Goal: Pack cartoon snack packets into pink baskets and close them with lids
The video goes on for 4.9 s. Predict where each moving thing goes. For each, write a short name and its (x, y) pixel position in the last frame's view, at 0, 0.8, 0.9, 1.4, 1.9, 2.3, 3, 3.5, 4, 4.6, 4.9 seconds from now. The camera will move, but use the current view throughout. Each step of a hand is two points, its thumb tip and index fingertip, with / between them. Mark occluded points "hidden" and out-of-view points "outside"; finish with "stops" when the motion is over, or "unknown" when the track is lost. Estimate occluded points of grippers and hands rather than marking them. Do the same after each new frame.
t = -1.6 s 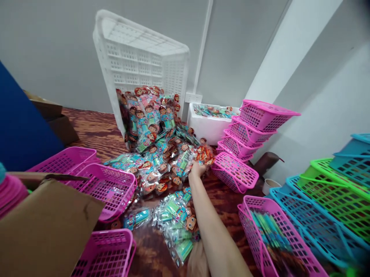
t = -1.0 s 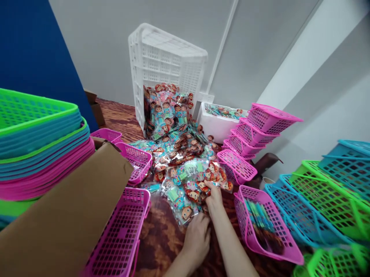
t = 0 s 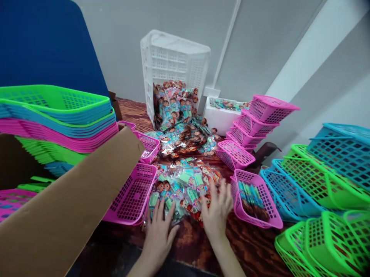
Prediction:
loose heap of cartoon snack packets: (186, 189) (192, 181) (191, 178) stops
stack of green cartoon snack packets: hidden hidden hidden (183, 204) (185, 226) (182, 232) (184, 239) (186, 247) (183, 242) (185, 246) (189, 247)
green cartoon snack packet: hidden hidden hidden hidden (192, 208) (192, 208) (192, 208) (190, 210) (179, 219) (186, 236) hidden
left hand: (171, 220)/(174, 203) (178, 190)/(176, 175) (178, 186)/(175, 172) (179, 217)/(179, 199) (174, 231)/(179, 207) (169, 238)/(170, 211) (169, 244)/(179, 223) (171, 246)/(177, 247) (171, 241)/(176, 240) (170, 241)/(184, 224) (172, 242)/(181, 240)
right hand: (202, 195)/(208, 180) (208, 180)/(206, 162) (206, 180)/(205, 160) (191, 212)/(185, 205) (199, 233)/(189, 229) (198, 238)/(185, 222) (193, 247)/(187, 241) (199, 208)/(191, 202) (183, 230)/(181, 224) (192, 245)/(187, 244) (219, 219)/(206, 210)

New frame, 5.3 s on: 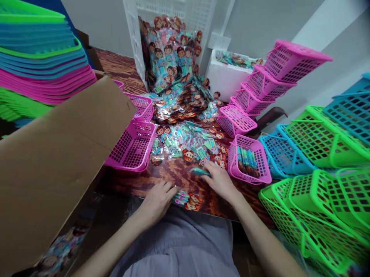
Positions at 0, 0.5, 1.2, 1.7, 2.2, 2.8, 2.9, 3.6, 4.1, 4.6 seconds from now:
stack of green cartoon snack packets: (185, 199) (182, 200) (190, 199) (189, 197) (188, 199) (191, 202) (191, 204) (188, 201) (192, 204) (194, 205)
teal cartoon snack packet: (201, 172) (187, 187) hidden hidden hidden hidden hidden hidden hidden hidden
teal cartoon snack packet: hidden (209, 174) (209, 173) (198, 171) (189, 187) hidden hidden hidden hidden hidden
green cartoon snack packet: hidden hidden hidden (222, 172) (222, 172) (215, 178) (214, 183) (189, 188) hidden hidden
left hand: (169, 196)/(178, 193) (165, 200)/(176, 188) (175, 197)/(183, 192) (173, 197)/(181, 191) (177, 196)/(185, 192) (177, 200)/(185, 198) (178, 201)/(185, 199) (177, 199)/(184, 198) (180, 199)/(186, 194) (183, 198)/(189, 192)
right hand: (202, 175)/(202, 174) (196, 192)/(189, 189) (217, 177)/(206, 167) (201, 174)/(200, 172) (192, 188)/(185, 188) (217, 189)/(216, 181) (216, 191)/(216, 182) (193, 187)/(190, 188) (208, 163)/(208, 157) (202, 161)/(198, 160)

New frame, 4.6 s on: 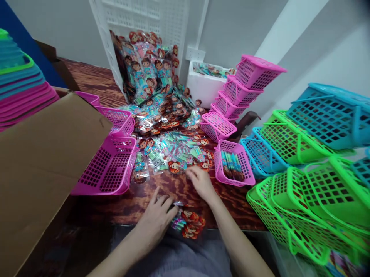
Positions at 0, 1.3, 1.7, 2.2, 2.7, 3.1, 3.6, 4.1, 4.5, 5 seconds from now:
green cartoon snack packet: hidden (186, 181) (181, 200) (184, 200) hidden hidden hidden hidden hidden hidden
green cartoon snack packet: hidden hidden hidden hidden hidden hidden (195, 155) (193, 164) (181, 190) (182, 199)
left hand: (172, 216)/(178, 208) (166, 218)/(178, 205) (169, 218)/(178, 207) (165, 220)/(178, 206) (165, 219)/(179, 198) (167, 222)/(179, 202) stops
right hand: (189, 172)/(185, 172) (192, 188)/(189, 185) (189, 206)/(179, 184) (190, 206)/(182, 198) (186, 173)/(182, 173) (190, 177)/(187, 172) (194, 161)/(193, 162) (194, 169)/(191, 166) (186, 191)/(183, 191) (189, 167)/(186, 165)

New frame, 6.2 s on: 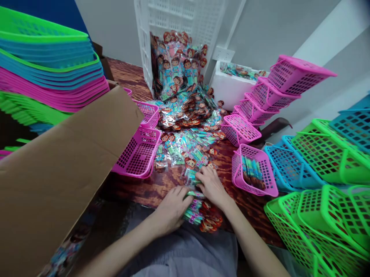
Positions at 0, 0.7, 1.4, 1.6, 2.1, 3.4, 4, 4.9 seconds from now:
stack of green cartoon snack packets: (198, 211) (198, 211) (198, 210) (198, 209) (198, 210) (200, 207) (198, 211) (235, 181)
green cartoon snack packet: (195, 177) (198, 182) (221, 181) (224, 177) hidden hidden hidden hidden
left hand: (179, 215)/(193, 201) (180, 215)/(194, 201) (179, 214)/(193, 201) (180, 214)/(193, 201) (178, 214)/(196, 192) (182, 212)/(195, 193) (184, 215)/(197, 197) unknown
right hand: (200, 181)/(197, 182) (203, 187)/(199, 184) (224, 176)/(223, 171) (228, 173)/(227, 169) (202, 176)/(199, 172) (206, 166)/(204, 162) (202, 193)/(194, 189) (259, 186)/(244, 173)

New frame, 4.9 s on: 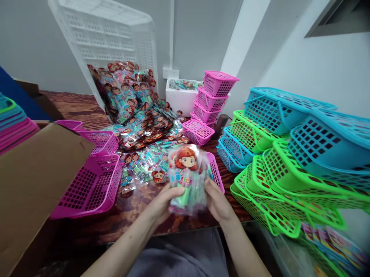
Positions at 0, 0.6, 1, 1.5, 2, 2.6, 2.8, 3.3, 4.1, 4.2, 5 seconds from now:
stack of green cartoon snack packets: (188, 180) (208, 169) (204, 169) (202, 173) (202, 174) (201, 173) (200, 174) (200, 173) (195, 172) (193, 171) (195, 175)
right hand: (204, 178)/(196, 171) (217, 166)/(215, 160) (209, 166)/(209, 164) (213, 167)/(212, 157) (210, 169)/(207, 164) (216, 173)/(213, 173) (215, 172)/(213, 174) (214, 168)/(212, 167) (198, 173)/(194, 163) (196, 177)/(193, 166) (201, 174)/(198, 164)

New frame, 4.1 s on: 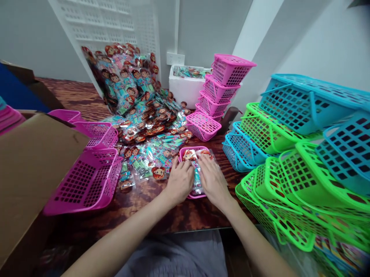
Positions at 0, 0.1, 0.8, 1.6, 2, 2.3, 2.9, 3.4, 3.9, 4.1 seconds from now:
stack of green cartoon snack packets: (197, 172) (196, 170) (197, 173) (210, 164) stops
stack of blue cartoon snack packets: hidden hidden hidden (163, 167) (161, 160) (165, 169) (165, 199) (169, 203) (159, 215) (157, 220)
blue cartoon snack packet: hidden hidden hidden hidden hidden hidden (170, 171) (170, 170) (173, 177) (172, 180)
left hand: (194, 172)/(195, 169) (194, 171)/(196, 163) (196, 176)/(196, 165) (203, 170)/(200, 155) (160, 181)/(162, 172) (166, 194)/(171, 188) (153, 202)/(160, 183) (156, 202)/(159, 193) (143, 219)/(151, 218) (144, 224)/(149, 224)
right hand: (201, 172)/(197, 161) (198, 176)/(195, 164) (204, 173)/(201, 162) (222, 159)/(220, 152) (162, 165)/(167, 156) (175, 172)/(169, 164) (172, 201)/(167, 189) (171, 172)/(174, 161) (176, 183)/(177, 173) (175, 188)/(174, 184)

